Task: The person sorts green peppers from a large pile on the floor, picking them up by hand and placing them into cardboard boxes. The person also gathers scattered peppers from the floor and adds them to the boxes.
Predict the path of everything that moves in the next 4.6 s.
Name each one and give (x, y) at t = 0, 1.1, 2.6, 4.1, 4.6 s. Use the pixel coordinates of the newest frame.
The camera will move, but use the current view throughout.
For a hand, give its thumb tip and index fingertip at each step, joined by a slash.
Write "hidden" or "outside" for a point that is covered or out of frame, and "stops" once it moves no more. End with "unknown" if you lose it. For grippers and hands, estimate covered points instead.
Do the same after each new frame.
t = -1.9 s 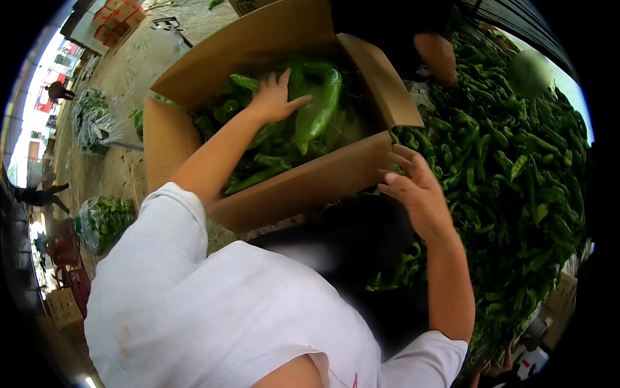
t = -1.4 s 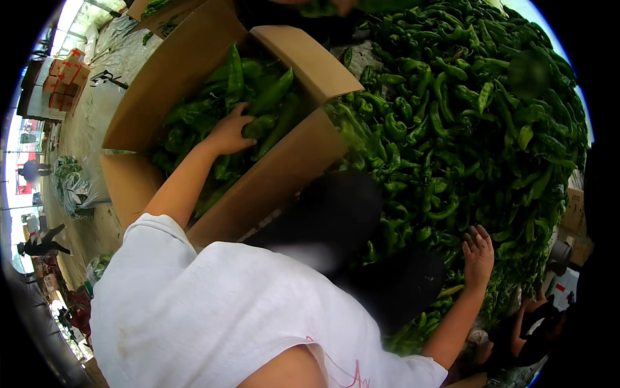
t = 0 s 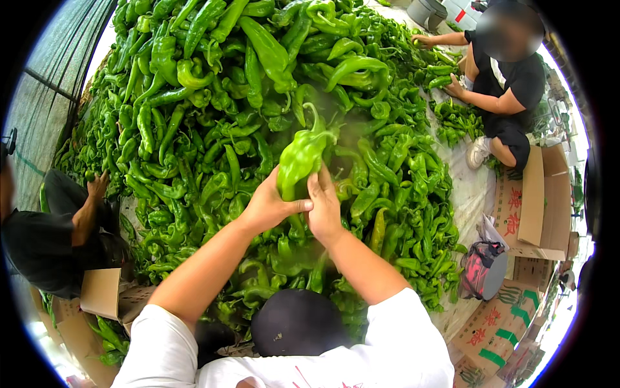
bunch of large green peppers: (302, 160) (198, 137) (133, 352) (134, 335) (134, 335)
left hand: (306, 196)/(297, 167) (217, 161)/(205, 134) (130, 376)/(110, 365) (123, 344)/(109, 340) outside
right hand: (322, 167)/(310, 153) (206, 136)/(198, 114) (118, 358)/(111, 368) (203, 273)/(195, 260) (179, 318)/(167, 305)

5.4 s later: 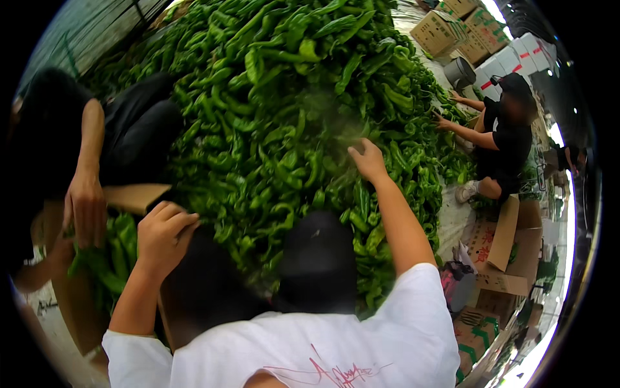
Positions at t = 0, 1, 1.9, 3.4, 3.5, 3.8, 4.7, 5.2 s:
bunch of green peppers: hidden (322, 61) (116, 185) (120, 248) stops
thick green pepper with curved stem: hidden hidden (315, 149) (246, 278) (243, 281) (235, 286) (216, 316) (146, 330)
left hand: (195, 228)/(192, 222) (325, 76)/(323, 69) (122, 176)/(125, 155) (151, 293)/(146, 284) (148, 293)/(144, 286) (151, 298)/(150, 285) (159, 288)/(155, 279) (171, 331)/(151, 311)
right hand: (350, 147)/(355, 140) (338, 71)/(343, 69) (336, 109)/(329, 98) (262, 175)/(270, 210) (258, 178)/(267, 212) (241, 190)/(251, 221) (206, 238)/(222, 268) (137, 269)/(151, 287)

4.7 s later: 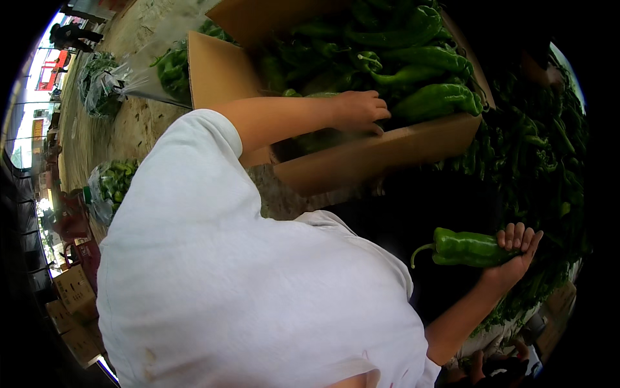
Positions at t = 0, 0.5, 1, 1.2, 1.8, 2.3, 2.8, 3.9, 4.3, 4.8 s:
thick green pepper with curved stem: (470, 248) (384, 141) (355, 135) hidden hidden hidden hidden hidden hidden hidden
bunch of long green peppers: hidden hidden hidden hidden hidden hidden hidden hidden (541, 213) (549, 239)
long pointed green pepper: hidden hidden hidden hidden hidden hidden hidden (537, 230) (559, 254) (562, 295)
left hand: (379, 124)/(386, 116) (354, 162)/(367, 125) (423, 123)/(426, 120) (512, 183)/(524, 186) (543, 210)/(543, 204) (543, 209)/(541, 200) (536, 214)/(540, 218) (509, 198)/(514, 184) (525, 208)/(539, 207) (519, 230)/(539, 222)
right hand: (539, 230)/(522, 249) (495, 144)/(473, 158) (529, 247)/(523, 245) (506, 245)/(509, 243) (559, 227)/(565, 226) (560, 203)/(570, 219) (532, 223)/(531, 214) (534, 238)/(540, 236) (553, 233)/(556, 235) (562, 266)/(566, 259)

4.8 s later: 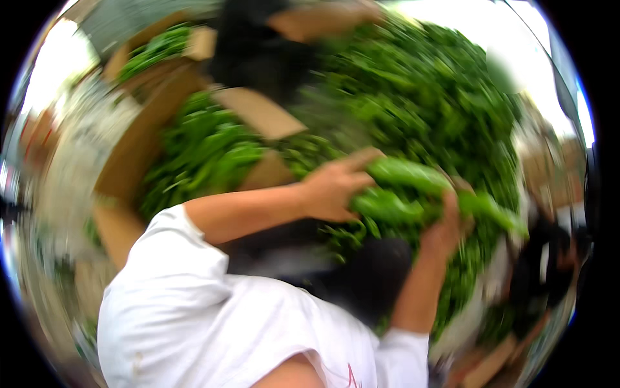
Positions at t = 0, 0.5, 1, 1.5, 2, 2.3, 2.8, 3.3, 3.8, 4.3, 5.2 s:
bunch of long green peppers: (397, 189) (124, 191) (118, 200) (145, 190) (189, 226) (188, 221) (177, 222) stops
long pointed green pepper: (480, 208) (408, 235) (281, 207) (166, 241) hidden hidden hidden hidden hidden hidden hidden
small green pepper: hidden hidden hidden hidden hidden hidden (146, 162) (113, 182) hidden hidden hidden
slender green pepper: hidden hidden hidden hidden hidden hidden hidden hidden (168, 335) (149, 281) (174, 319)
left hand: (356, 210)/(369, 187) (121, 168)/(127, 166) (133, 200)/(145, 177) (147, 207)/(143, 178) (193, 223)/(181, 191) (189, 208)/(179, 193) (152, 165)/(143, 154) (119, 179)/(114, 166) (186, 301)/(181, 307) (153, 228)/(172, 242) (193, 285)/(191, 297)
right hand: (448, 189)/(453, 178) (394, 220)/(401, 210) (283, 202)/(278, 185) (197, 236)/(201, 202) (367, 206)/(365, 193) (405, 207)/(402, 198) (397, 200)/(394, 194) (282, 193)/(277, 181) (318, 213)/(312, 204) (199, 279)/(193, 247) (242, 266)/(236, 252)

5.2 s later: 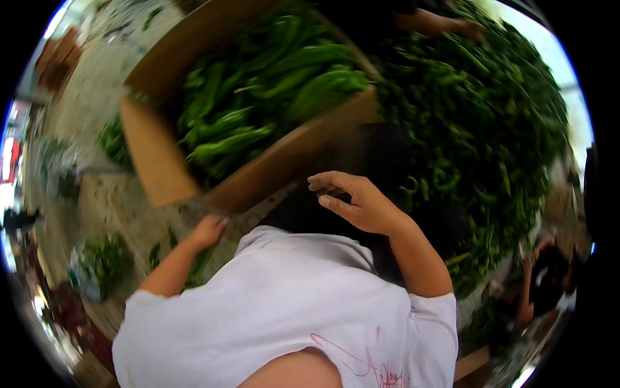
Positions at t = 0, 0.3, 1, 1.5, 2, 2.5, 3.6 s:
bunch of three long green peppers: hidden hidden (497, 150) (482, 153) (493, 114) (404, 70) (222, 139)
left hand: (227, 221)/(223, 234) (229, 229)/(227, 229) (467, 118)/(480, 118) (463, 104)/(471, 103) (493, 122)/(492, 109) (403, 106)/(400, 28) (212, 166)/(200, 117)
right hand: (324, 200)/(315, 181) (446, 171)/(443, 158) (488, 149)/(488, 160) (477, 160)/(478, 162) (485, 137)/(486, 125) (370, 138)/(382, 84) (262, 167)/(243, 154)

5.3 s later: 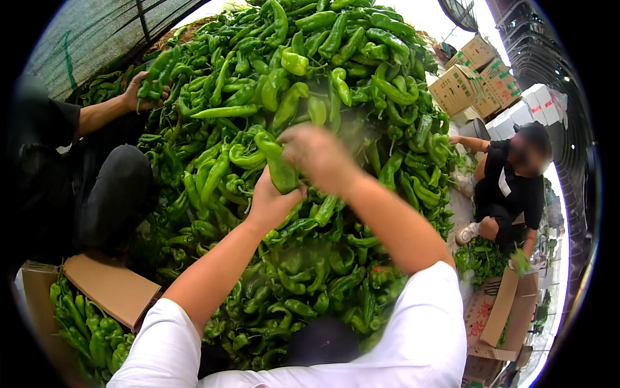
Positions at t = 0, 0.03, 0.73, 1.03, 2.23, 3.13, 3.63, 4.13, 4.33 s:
bunch of long glossy green peppers: (279, 167) (280, 171) (256, 187) (253, 187) (248, 193) (263, 204) outside (125, 380) (120, 384)
left hand: (306, 194)/(289, 163) (305, 195)/(291, 169) (273, 194)/(263, 179) (272, 194)/(265, 178) (246, 186)/(261, 177) (255, 212)/(259, 186) outside/(113, 384) (101, 362)/(86, 360) (98, 375)/(83, 379)
right hand: (294, 148)/(302, 127) (315, 121)/(325, 106) (388, 104)/(393, 103) (361, 89)/(368, 95) (371, 148)/(383, 143) (292, 224)/(317, 173) outside/(97, 371) (121, 373)/(100, 358) (118, 369)/(97, 353)

